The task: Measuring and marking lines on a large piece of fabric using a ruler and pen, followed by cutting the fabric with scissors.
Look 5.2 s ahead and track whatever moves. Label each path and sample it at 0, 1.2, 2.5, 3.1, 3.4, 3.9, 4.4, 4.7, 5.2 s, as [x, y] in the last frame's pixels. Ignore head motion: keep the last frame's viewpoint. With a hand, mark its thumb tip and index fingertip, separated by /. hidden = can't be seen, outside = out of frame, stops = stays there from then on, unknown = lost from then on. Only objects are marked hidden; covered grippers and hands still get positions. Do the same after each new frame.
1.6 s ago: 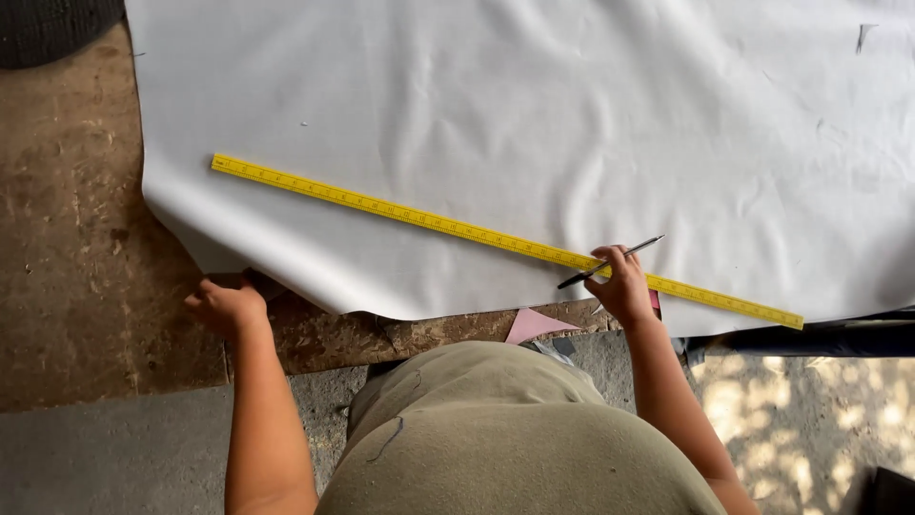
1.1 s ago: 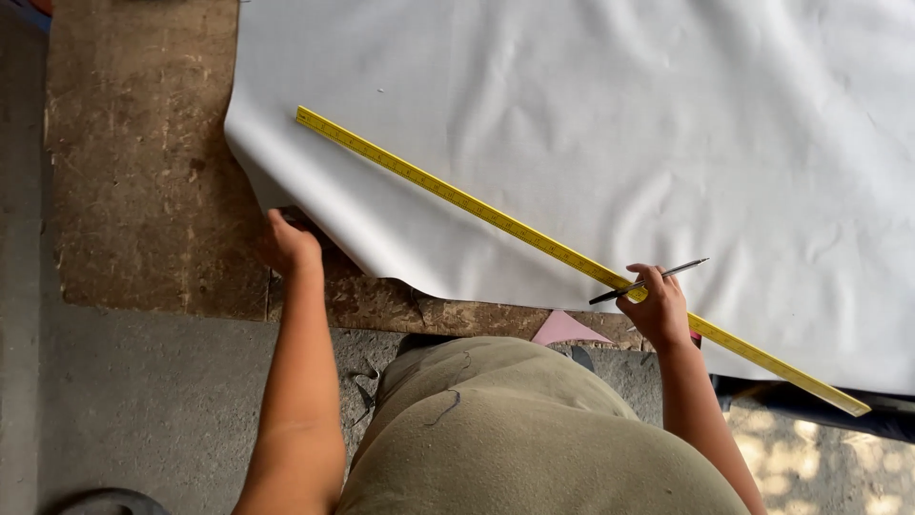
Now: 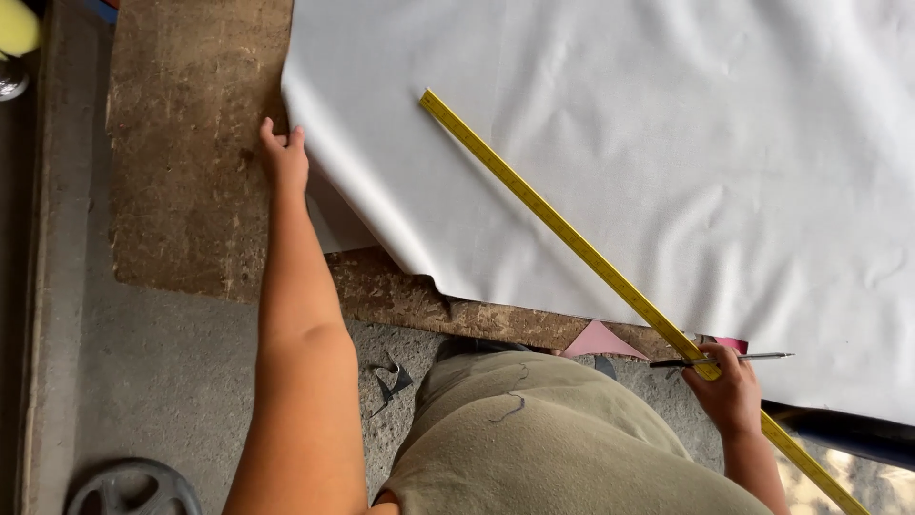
long yellow ruler: [643, 308] [679, 438] [706, 403] [707, 389] [694, 375] [685, 316] [691, 313] [693, 311] [698, 294]
black ballpoint pen: [721, 359] outside [803, 255] [775, 235] [785, 295] [684, 485] [689, 479] [688, 475] [835, 364]
large light gray fabric sheet: [615, 164] [652, 144] stops
left hand: [296, 125]/[266, 118] [706, 311]/[725, 283] [705, 316]/[717, 272] [704, 319]/[717, 275] [697, 292]/[704, 238] [720, 184]/[719, 159] [714, 250]/[724, 197] [716, 250]/[728, 199] [707, 258]/[717, 206]
right hand: [686, 373]/[700, 348] outside [772, 234]/[764, 236] [752, 220]/[741, 228] [786, 269]/[788, 258] [663, 451]/[673, 467] [672, 442]/[682, 462] [664, 441]/[677, 461] [827, 329]/[833, 326]

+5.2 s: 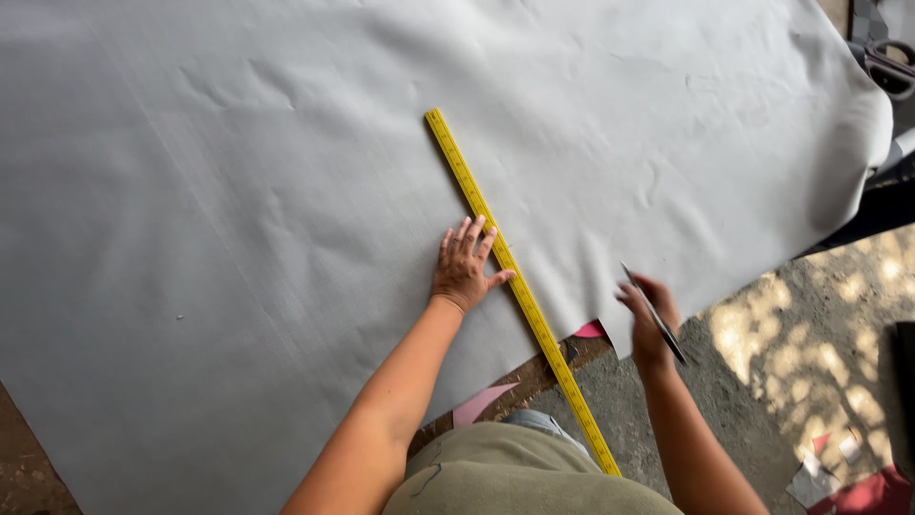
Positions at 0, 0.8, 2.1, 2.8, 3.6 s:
long yellow ruler: [532, 312] [523, 298] [426, 273] [341, 167] [301, 187]
black ballpoint pen: [653, 313] [521, 144] hidden [500, 116] [527, 91]
left hand: [517, 277]/[494, 229] [517, 280]/[496, 235] [136, 319]/[102, 315] [9, 324]/outside [7, 339]/outside
right hand: [630, 288]/[634, 278] [492, 144]/[490, 149] [569, 236]/[576, 236] [486, 112]/[475, 95] [493, 93]/[497, 108]

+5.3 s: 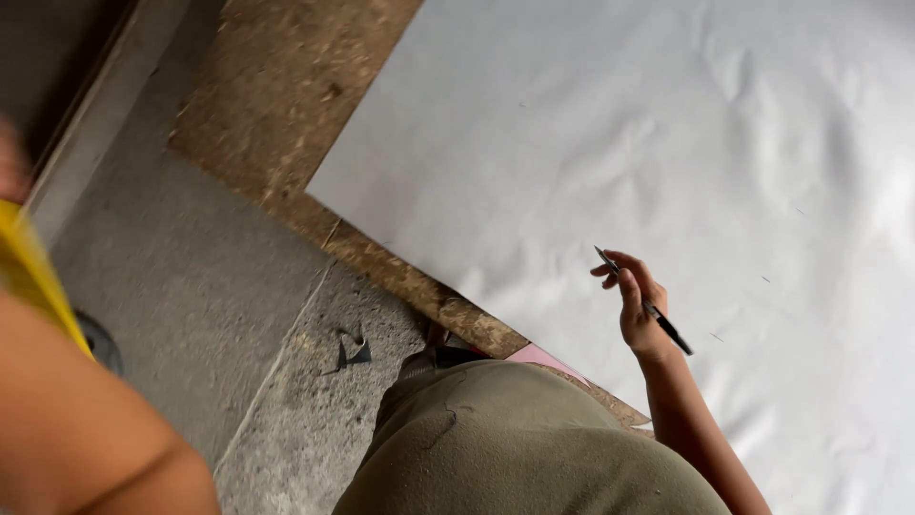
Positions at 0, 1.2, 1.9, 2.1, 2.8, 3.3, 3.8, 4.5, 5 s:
long yellow ruler: [36, 279] [316, 372] [319, 365] [321, 363] [370, 284] [380, 269] [380, 267] stops
black ballpoint pen: [643, 300] [536, 265] [476, 161] [470, 163] [480, 158] [484, 149] [485, 145] [527, 93] [557, 35]
left hand: [114, 77]/[124, 86] [316, 370]/[324, 375] [311, 369]/[319, 376] [312, 370]/[320, 375] [360, 289]/[362, 295] [368, 280]/[370, 290] stops
right hand: [626, 270]/[604, 256] [505, 245]/[499, 239] [451, 165]/[447, 165] [454, 170]/[455, 173] [453, 156]/[470, 130] [455, 147]/[473, 126] [462, 135]/[475, 116] [507, 97]/[503, 103] [540, 31]/[534, 36]

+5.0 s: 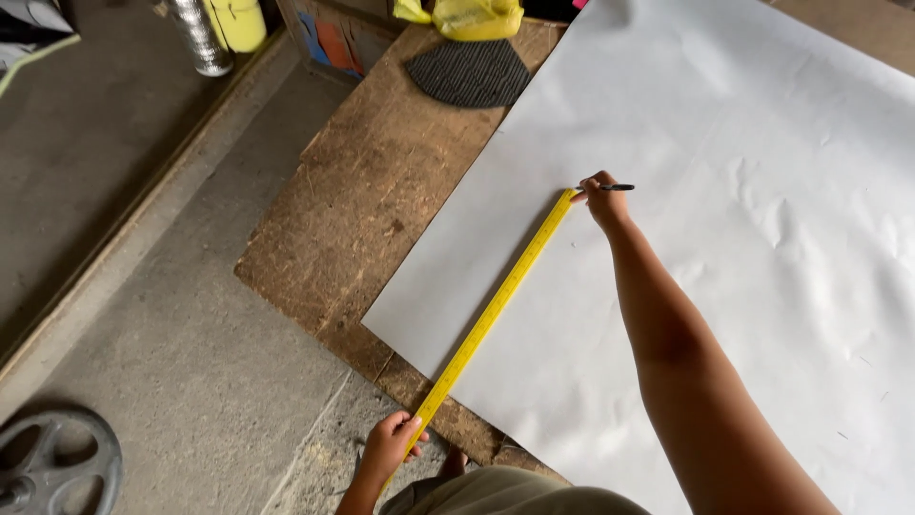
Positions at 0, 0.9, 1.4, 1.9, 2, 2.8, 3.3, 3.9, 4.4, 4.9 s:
long yellow ruler: [436, 396] [604, 309] [688, 475] [662, 428] [659, 424] [636, 401] [660, 409] [634, 402] [696, 379] [685, 353]
black ballpoint pen: [605, 187] outside outside outside outside outside [510, 281] outside outside [895, 508]
left hand: [418, 421]/[422, 431] [549, 241]/[568, 221] [516, 353]/[493, 335] [506, 312]/[468, 283] [504, 313]/[467, 282] [505, 319]/[476, 285] [514, 326]/[480, 290] [505, 320]/[476, 287] [539, 275]/[497, 242] [545, 264]/[507, 230]
right hand: [589, 184]/[582, 187] [647, 490]/[711, 452] outside outside outside [851, 503]/[868, 508] [500, 280]/[490, 277] [823, 502]/[805, 497] [872, 510]/[883, 509] [865, 486]/[882, 485]

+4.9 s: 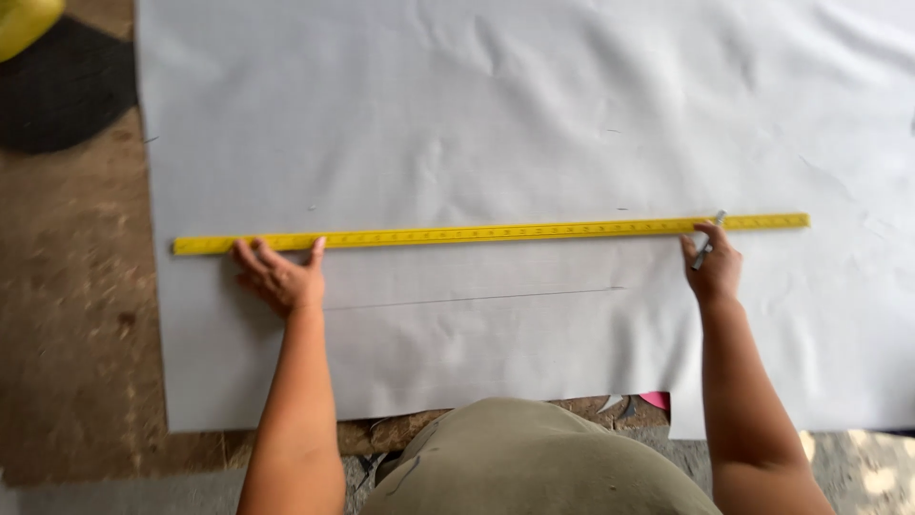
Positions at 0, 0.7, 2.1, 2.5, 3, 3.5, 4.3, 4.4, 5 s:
long yellow ruler: [493, 233] [488, 227] [499, 163] [468, 149] [469, 141] [468, 142] [473, 186] [502, 225] [662, 357]
black ballpoint pen: [709, 240] [562, 176] [704, 170] [703, 154] [582, 96] [357, 119] [621, 209] [642, 283] [684, 484]
left hand: [322, 241]/[255, 239] [334, 245]/[266, 238] [304, 170]/[238, 170] [305, 157]/[242, 151] [314, 159]/[247, 149] [313, 159]/[250, 146] [306, 143]/[238, 137] [297, 140]/[237, 135] [623, 245]/[621, 205]
right hand: [684, 237]/[695, 228] [554, 171]/[549, 160] [684, 166]/[689, 159] [685, 156]/[689, 141] [573, 80]/[563, 77] [343, 121]/[343, 129] [602, 228]/[614, 213] [614, 288]/[635, 283] [660, 460]/[676, 475]

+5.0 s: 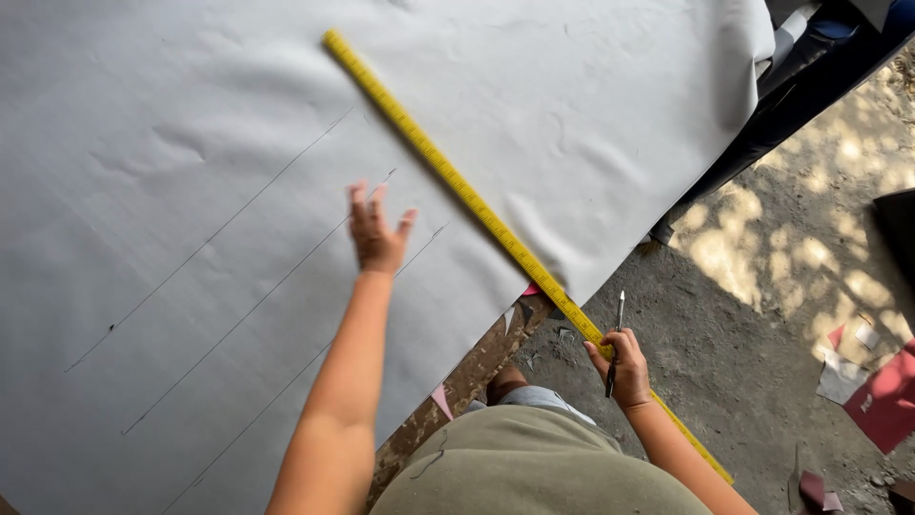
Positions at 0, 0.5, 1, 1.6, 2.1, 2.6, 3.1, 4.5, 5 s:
long yellow ruler: [526, 260] [520, 250] [499, 227] [470, 202] [460, 184] [455, 192] [514, 310] [620, 14] [620, 14]
black ballpoint pen: [615, 343] [609, 335] [689, 264] [473, 126] [394, 90] [589, 281] [623, 362] [576, 83] [576, 83]
left hand: [411, 209]/[377, 183] [474, 210]/[423, 163] [474, 209]/[424, 157] [477, 214]/[426, 157] [477, 213]/[428, 154] [477, 216]/[427, 161] [476, 284]/[423, 240] [537, 285]/[503, 256] [534, 286]/[505, 259]
right hand: [586, 340]/[604, 341] [580, 338]/[597, 334] [682, 258]/[669, 252] [466, 123]/[454, 117] [387, 86]/[379, 85] [578, 279]/[569, 278] [593, 379]/[614, 363] outside unknown

